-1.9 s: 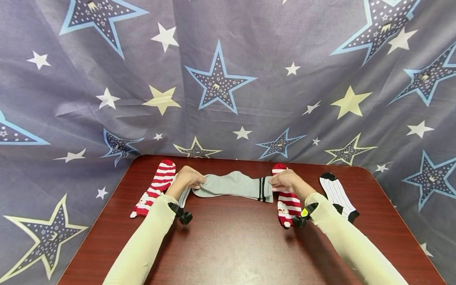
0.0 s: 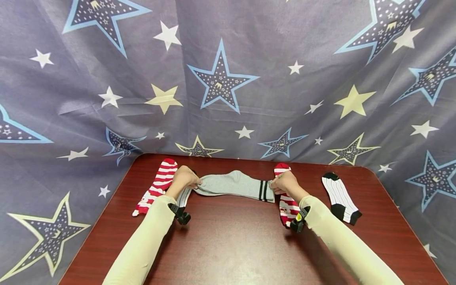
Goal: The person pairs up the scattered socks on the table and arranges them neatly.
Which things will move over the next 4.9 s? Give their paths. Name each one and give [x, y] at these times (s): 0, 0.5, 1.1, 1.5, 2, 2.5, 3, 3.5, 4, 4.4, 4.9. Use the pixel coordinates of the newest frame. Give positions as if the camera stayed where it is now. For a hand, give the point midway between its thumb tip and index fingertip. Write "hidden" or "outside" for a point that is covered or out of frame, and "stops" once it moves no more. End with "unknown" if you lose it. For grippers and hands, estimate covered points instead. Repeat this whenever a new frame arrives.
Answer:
gray socks with black cuff stripes: [235, 184] [235, 185] [235, 185] [235, 185] [236, 185] [236, 186] [236, 186] [237, 186] [238, 181] [237, 175] [236, 173]
left hand: [195, 182] [193, 184] [191, 184] [190, 183] [192, 183] [196, 183] [198, 184] [198, 180] [200, 172] [199, 167] [198, 167]
right hand: [264, 185] [264, 187] [266, 188] [266, 188] [266, 188] [266, 188] [266, 188] [264, 183] [265, 174] [263, 169] [262, 167]

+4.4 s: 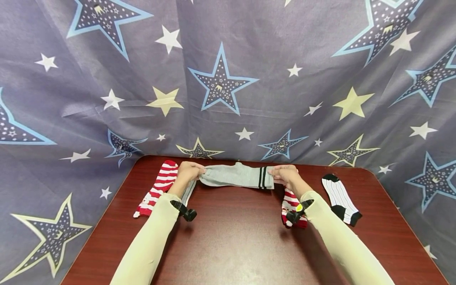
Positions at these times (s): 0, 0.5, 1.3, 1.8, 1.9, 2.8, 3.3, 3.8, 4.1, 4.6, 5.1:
left hand: [200, 169] [199, 169] [199, 171] [199, 172] [199, 172] [207, 158] [239, 165] [262, 179] [268, 182] [275, 184] [275, 185]
right hand: [263, 170] [262, 169] [265, 172] [265, 172] [265, 172] [273, 162] [287, 158] [299, 166] [303, 171] [303, 177] [302, 181]

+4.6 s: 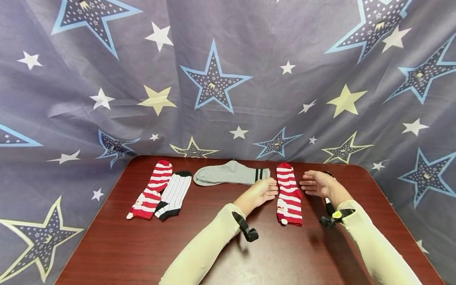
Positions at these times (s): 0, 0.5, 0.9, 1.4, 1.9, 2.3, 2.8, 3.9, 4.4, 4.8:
red and white striped Santa sock: [289, 193] [289, 193] [289, 193] [289, 193] [287, 193] [287, 194] [288, 195] [285, 190] [284, 188] [280, 187]
left hand: [270, 183] [270, 183] [270, 183] [271, 183] [271, 183] [272, 184] [273, 184] [273, 178] [275, 178] [275, 173]
right hand: [298, 175] [297, 179] [295, 180] [294, 180] [291, 181] [288, 182] [284, 185] [285, 181] [283, 179] [277, 179]

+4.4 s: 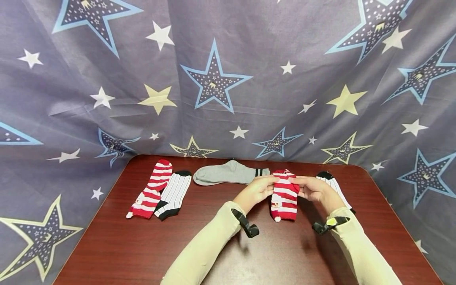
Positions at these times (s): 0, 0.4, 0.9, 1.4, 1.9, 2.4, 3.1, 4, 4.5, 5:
red and white striped Santa sock: [284, 188] [280, 187] [276, 185] [273, 185] [270, 184] [267, 185] [260, 181] [252, 180] stops
left hand: [275, 177] [275, 173] [268, 170] [259, 170] [253, 168] [250, 168] [240, 166] [228, 168] [223, 171] [220, 170]
right hand: [282, 179] [277, 179] [272, 186] [269, 188] [266, 188] [266, 191] [268, 191] [265, 187] [266, 182] [268, 179]

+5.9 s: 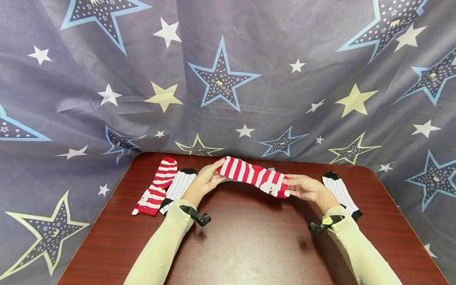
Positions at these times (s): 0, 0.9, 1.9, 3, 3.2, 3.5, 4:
red and white striped Santa sock: [254, 176] [251, 173] [246, 183] [244, 189] stops
left hand: [219, 161] [215, 166] [210, 175] [209, 178] stops
right hand: [276, 178] [276, 171] [270, 178] [265, 183] stops

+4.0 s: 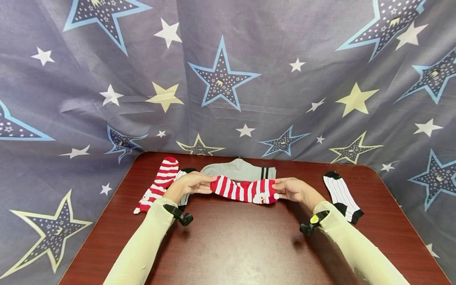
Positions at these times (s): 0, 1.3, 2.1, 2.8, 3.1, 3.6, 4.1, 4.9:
left hand: [210, 179] [211, 183] [209, 186] [207, 189] stops

